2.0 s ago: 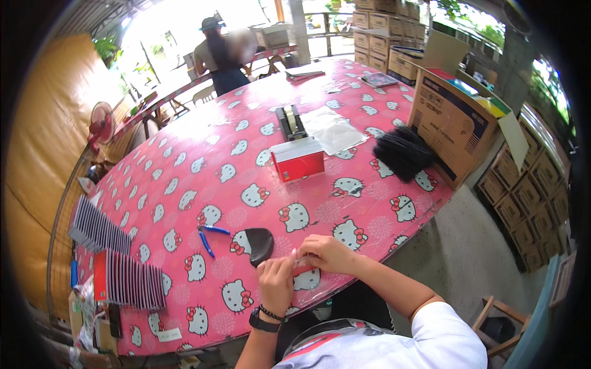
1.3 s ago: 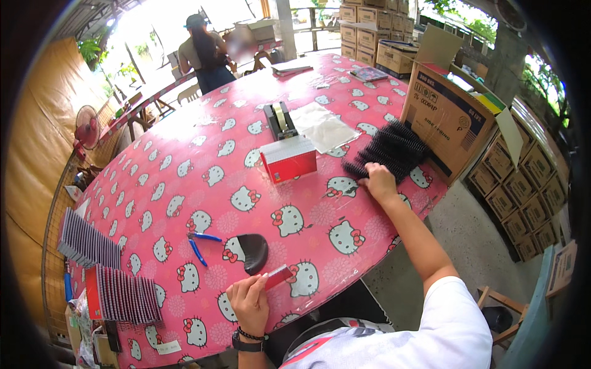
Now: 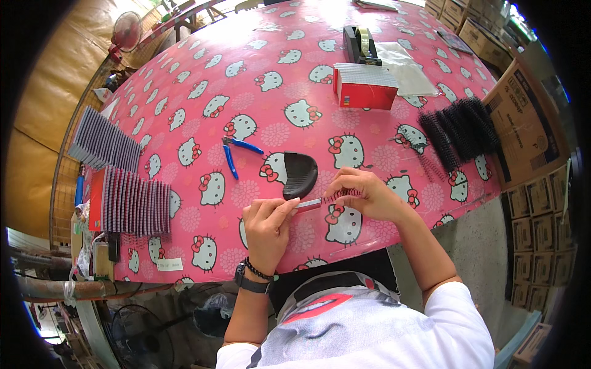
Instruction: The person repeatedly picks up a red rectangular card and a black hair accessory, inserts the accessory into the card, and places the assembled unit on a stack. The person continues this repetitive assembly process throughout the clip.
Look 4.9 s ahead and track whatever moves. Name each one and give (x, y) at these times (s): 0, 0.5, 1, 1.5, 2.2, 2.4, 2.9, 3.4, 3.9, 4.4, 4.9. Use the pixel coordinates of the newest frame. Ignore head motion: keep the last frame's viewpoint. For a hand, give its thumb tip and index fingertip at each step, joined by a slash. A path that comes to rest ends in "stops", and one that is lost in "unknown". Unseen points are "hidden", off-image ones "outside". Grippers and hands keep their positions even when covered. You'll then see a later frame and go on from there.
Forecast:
black curved rubber pad: (300, 174) (300, 174) (325, 173) (327, 211) (306, 203) (300, 201) (280, 197) (278, 188) (297, 168) stops
red notebook: (294, 208) (279, 216) (277, 212) (286, 219) (277, 215) (288, 212) (290, 212) (290, 211) (279, 218) (261, 228) (81, 212)
black spiral coil: (345, 195) (352, 208) (352, 213) (357, 226) (339, 213) (326, 208) (309, 208) (296, 206) (280, 193) (265, 203) (69, 197)
left hand: (291, 211)/(296, 201) (324, 217)/(318, 210) (320, 217)/(313, 209) (301, 221)/(289, 215) (289, 215)/(245, 188) (289, 216)/(264, 203) (288, 214)/(263, 206) (290, 214)/(264, 204) (273, 203)/(263, 197) (264, 211)/(253, 205) (49, 241)/(57, 224)
right hand: (337, 202)/(326, 194) (325, 189)/(313, 167) (329, 180)/(319, 171) (332, 212)/(320, 203) (312, 207)/(302, 197) (321, 200)/(305, 197) (285, 209)/(284, 193) (280, 204)/(281, 183) (271, 201)/(266, 185) (260, 213)/(264, 199) (298, 180)/(295, 144)

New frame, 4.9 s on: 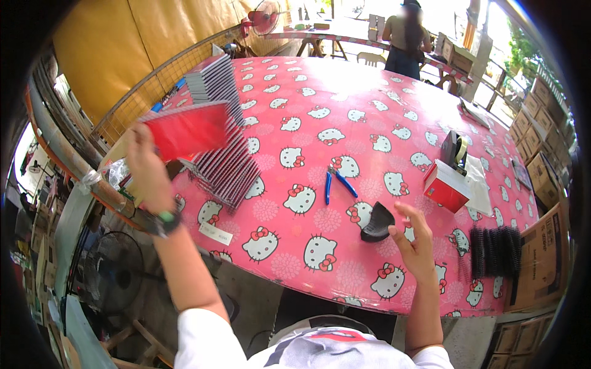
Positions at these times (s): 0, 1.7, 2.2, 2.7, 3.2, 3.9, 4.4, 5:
red notebook: (187, 131) (205, 132) stops
red notebook: hidden (370, 257) (377, 260) (363, 247) (360, 247) (359, 250) (346, 251) (347, 251)
black spiral coil: hidden hidden hidden (465, 234) (415, 248) (394, 257) (400, 270) (396, 278)
left hand: (135, 124)/(149, 120) (363, 252)/(373, 241) (365, 262)/(382, 253) (353, 250)/(369, 242) (358, 247)/(363, 238) (362, 254)/(370, 243) (374, 265)/(372, 255) (371, 271)/(370, 259)
right hand: (389, 230)/(398, 205) (381, 253)/(385, 248) (426, 246)/(431, 242) (463, 241)/(467, 240) (411, 251)/(409, 236) (385, 260)/(382, 244) (385, 249)/(387, 220) (373, 247)/(378, 225)

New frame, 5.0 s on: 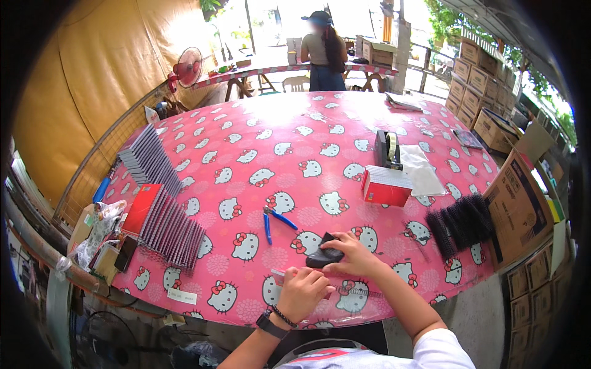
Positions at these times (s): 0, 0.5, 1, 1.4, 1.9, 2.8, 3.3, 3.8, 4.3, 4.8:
black curved rubber pad: (324, 253) (344, 289) (332, 282) (330, 273) (311, 266) (324, 249) stops
red notebook: (301, 281) (311, 290) (302, 286) (302, 280) (310, 281) (309, 278) (296, 276) (170, 227) (143, 201) (138, 206)
black spiral coil: (358, 292) (366, 304) (345, 297) (333, 292) (326, 283) (312, 260) (299, 272) (163, 210) hidden hidden
left hand: (332, 292)/(326, 282) (318, 294)/(313, 286) (313, 291)/(297, 281) (310, 282)/(284, 255) (307, 281)/(289, 266) (297, 267)/(292, 260) (295, 274)/(290, 268) (149, 242)/(151, 234) (139, 205)/(116, 190) (173, 211)/(164, 194)
right hand: (327, 269)/(326, 247) (349, 291)/(339, 282) (339, 284)/(334, 273) (333, 279)/(327, 270) (320, 263)/(314, 262) (305, 268)/(306, 254) (295, 280)/(302, 265) (303, 267)/(308, 228) (387, 196)/(387, 184) (386, 185)/(388, 181)

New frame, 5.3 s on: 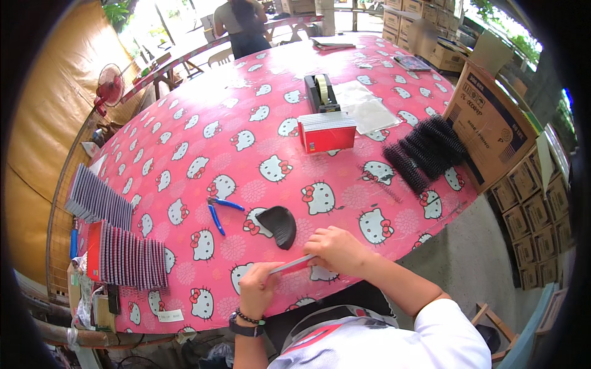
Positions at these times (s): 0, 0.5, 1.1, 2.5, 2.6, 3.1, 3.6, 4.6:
black curved rubber pad: (278, 225) (278, 225) (278, 225) (278, 225) (278, 225) (275, 232) (306, 231) (308, 261)
red notebook: (292, 266) (278, 267) (280, 266) (270, 269) (271, 273) (267, 278) (283, 276) (275, 267)
black spiral coil: (384, 187) (384, 187) (378, 182) (327, 263) (326, 262) (334, 274) (324, 283) (330, 272)
left hand: (280, 277)/(278, 265) (258, 270)/(250, 259) (286, 269)/(291, 256) (306, 268)/(300, 261) (308, 270)/(301, 262) (303, 281)/(299, 272) (301, 282)/(292, 271) (280, 273)/(247, 251)
right hand: (311, 261)/(308, 255) (292, 252)/(290, 250) (369, 176)/(369, 168) (312, 266)/(298, 253) (312, 267)/(301, 254) (295, 250)/(266, 229) (310, 254)/(301, 229) (315, 264)/(301, 259)

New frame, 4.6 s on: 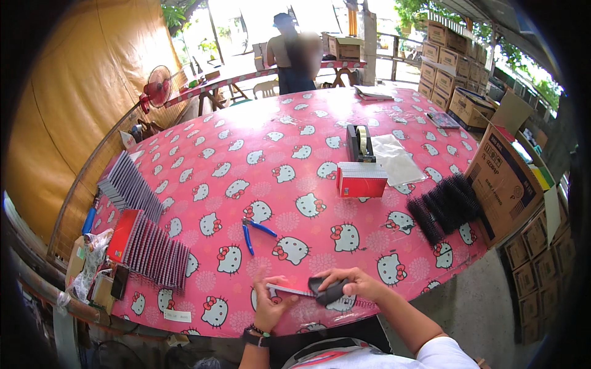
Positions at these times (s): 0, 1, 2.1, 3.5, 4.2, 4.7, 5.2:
black curved rubber pad: (329, 290) (328, 257) (337, 246) stops
red notebook: (295, 292) (314, 288) (320, 301) (289, 301) (277, 300) (227, 266) (128, 224)
black spiral coil: (346, 302) (316, 281) (321, 295) (282, 285) (261, 285) (217, 243) hidden
left hand: (299, 298)/(273, 273) (296, 281)/(292, 277) (310, 297)/(315, 283) (276, 289)/(273, 285) (261, 285)/(250, 282) (201, 279)/(199, 268) (127, 216)/(111, 208)
right hand: (334, 293)/(322, 287) (327, 268)/(328, 251) (317, 328)/(311, 276) (275, 291)/(281, 280) (260, 283)/(261, 278) (248, 248)/(242, 240) (336, 256)/(340, 223)

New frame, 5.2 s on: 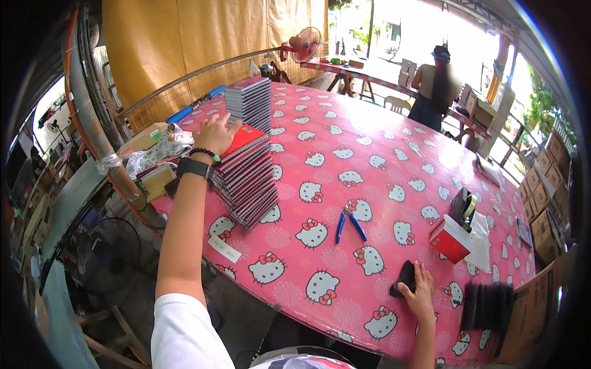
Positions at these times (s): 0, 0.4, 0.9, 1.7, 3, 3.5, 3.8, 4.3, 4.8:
black curved rubber pad: (404, 279) (393, 271) (404, 269) stops
red notebook: hidden hidden hidden hidden (457, 232) (371, 297) (375, 303) (366, 294) (362, 290)
black spiral coil: hidden hidden hidden hidden hidden hidden hidden (477, 294) (400, 301)
left hand: (244, 132)/(230, 116) (237, 135)/(230, 118) (192, 126)/(198, 127) (207, 160)/(201, 154) (358, 282)/(364, 269) (358, 293)/(363, 275) (369, 300)/(385, 295) (362, 293)/(373, 287) (366, 293)/(373, 286)
right hand: (395, 288)/(416, 263) (398, 262)/(400, 248) (353, 230)/(347, 217) (234, 174)/(227, 159) (459, 249)/(461, 245) (388, 292)/(392, 287) (432, 286)/(432, 284) (479, 288)/(480, 290) (405, 302)/(406, 289)

